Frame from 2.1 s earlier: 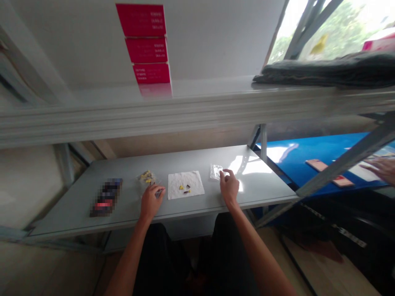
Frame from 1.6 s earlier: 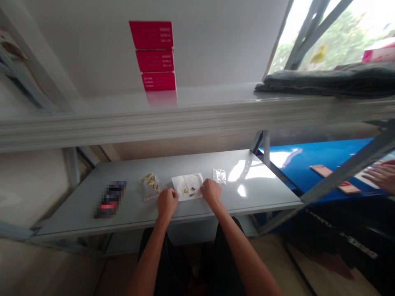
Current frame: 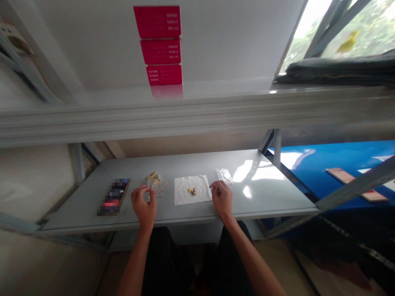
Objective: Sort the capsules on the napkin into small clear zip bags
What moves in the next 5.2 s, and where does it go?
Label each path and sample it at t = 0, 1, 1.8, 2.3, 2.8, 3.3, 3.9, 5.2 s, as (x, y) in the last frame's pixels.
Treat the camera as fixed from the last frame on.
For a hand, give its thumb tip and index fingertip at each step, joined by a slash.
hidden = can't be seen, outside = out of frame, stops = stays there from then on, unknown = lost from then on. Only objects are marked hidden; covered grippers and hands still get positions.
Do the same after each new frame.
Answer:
small clear zip bag: (149, 194) (177, 197) (177, 196) (179, 197) (182, 191) (185, 182) (184, 177) (184, 182)
left hand: (152, 190)/(151, 191) (184, 203)/(180, 205) (181, 200)/(182, 203) (175, 200)/(177, 202) (181, 194)/(183, 192) (180, 181)/(182, 183) (176, 171)/(183, 176) (178, 177)/(176, 173)
right hand: (215, 189)/(208, 189) (181, 197)/(183, 204) (183, 198)/(184, 206) (186, 202)/(188, 206) (185, 191)/(179, 184) (188, 180)/(182, 178) (192, 175)/(191, 176) (193, 182)/(193, 183)

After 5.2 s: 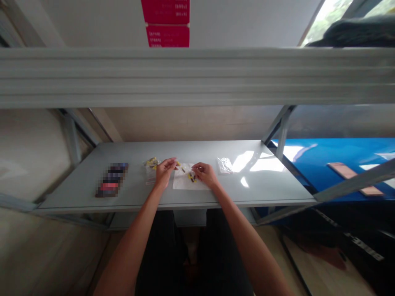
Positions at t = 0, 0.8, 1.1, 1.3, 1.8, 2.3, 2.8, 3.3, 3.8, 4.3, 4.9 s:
small clear zip bag: (184, 169) (188, 170) (190, 168) (203, 165) (225, 166) stops
small clear zip bag: hidden hidden hidden hidden hidden (153, 172) (167, 175) (173, 181) (169, 183) (177, 183) (177, 183)
left hand: (178, 163)/(176, 159) (185, 170)/(183, 167) (183, 168)/(183, 165) (185, 169)/(184, 167) (177, 166)/(180, 164) (158, 175)/(159, 173) (164, 172)/(165, 167) (177, 177)/(174, 175) unknown
right hand: (193, 169)/(193, 170) (193, 168)/(192, 170) (195, 166)/(195, 167) (208, 161)/(206, 160) (232, 167)/(230, 166) (225, 170)/(222, 168) (188, 178)/(185, 176) (175, 185)/(174, 190) (176, 186)/(176, 191) (178, 183)/(179, 188) (179, 180)/(182, 189)

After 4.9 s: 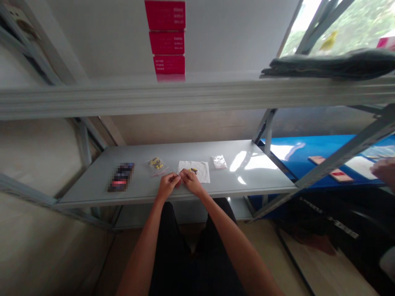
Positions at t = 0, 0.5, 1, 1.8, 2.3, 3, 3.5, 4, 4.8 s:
small clear zip bag: (179, 176) (178, 176) (180, 176) (185, 163) (187, 165) (189, 166) (188, 166) (190, 167) (218, 159)
left hand: (181, 177)/(180, 182) (179, 178)/(178, 182) (180, 179)/(180, 183) (182, 162)/(179, 159) (181, 162)/(178, 158) (183, 165)/(181, 163) (184, 164)/(182, 162) (186, 167)/(186, 166) (170, 171)/(174, 167)
right hand: (181, 173)/(184, 181) (181, 175)/(181, 181) (182, 176)/(183, 171) (196, 164)/(193, 164) (196, 166)/(195, 159) (196, 165)/(195, 162) (195, 167)/(195, 167) (195, 166)/(195, 167) (219, 158)/(222, 156)

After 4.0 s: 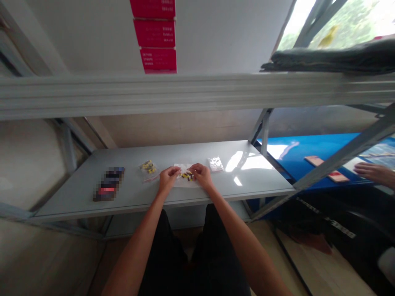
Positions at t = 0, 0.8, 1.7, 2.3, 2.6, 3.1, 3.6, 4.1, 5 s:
small clear zip bag: (185, 170) (215, 161) hidden hidden hidden hidden hidden hidden hidden
small clear zip bag: hidden hidden (153, 169) (155, 173) (155, 173) (158, 174) stops
left hand: (181, 171)/(180, 169) (163, 175)/(168, 171) (152, 168)/(153, 164) (152, 171)/(153, 170) (153, 170)/(152, 172) (159, 173)/(158, 172) (161, 173)/(159, 172) (164, 175)/(164, 175) (161, 175)/(161, 174)
right hand: (190, 169)/(191, 171) (215, 161)/(219, 159) (209, 168)/(205, 163) (214, 169)/(209, 163) (212, 171)/(206, 167) (167, 178)/(160, 175) (164, 176)/(160, 177) (166, 175)/(163, 177) (166, 174)/(164, 170)

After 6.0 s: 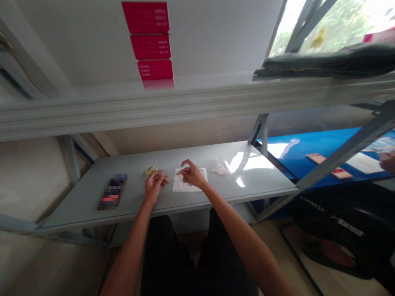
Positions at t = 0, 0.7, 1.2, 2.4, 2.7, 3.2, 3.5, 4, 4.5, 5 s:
small clear zip bag: (172, 175) (181, 172) (183, 174) (186, 174) (187, 174) (216, 168) (213, 165) hidden hidden hidden
left hand: (165, 174)/(164, 172) (175, 172)/(175, 168) (176, 169)/(176, 169) (182, 176)/(181, 173) (182, 176)/(180, 171) (180, 176)/(181, 173) (179, 176)/(181, 174) (175, 175)/(178, 173) (159, 182)/(159, 180) (154, 171)/(154, 171)
right hand: (183, 173)/(181, 166) (190, 173)/(188, 169) (192, 173)/(191, 173) (190, 173)/(191, 174) (193, 171)/(193, 172) (223, 162)/(225, 161) (216, 166)/(213, 164) (215, 168)/(210, 165) (210, 172)/(204, 171) (203, 175)/(198, 176)

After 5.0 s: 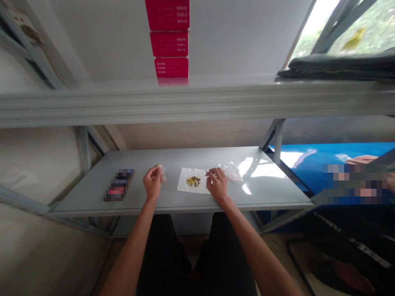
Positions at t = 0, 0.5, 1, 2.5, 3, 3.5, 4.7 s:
small clear zip bag: (162, 174) (170, 177) (170, 176) (169, 172) (176, 174) (189, 171) (188, 177)
left hand: (160, 169)/(160, 169) (168, 175)/(168, 176) (170, 175)/(168, 175) (171, 177)/(168, 171) (173, 176)/(169, 170) (182, 173)/(178, 169) (181, 172)/(180, 171)
right hand: (209, 178)/(204, 178) (169, 179)/(170, 182) (174, 178)/(171, 179) (179, 174)/(174, 171) (184, 174)/(182, 170) (201, 168)/(200, 170) (198, 176)/(199, 177)

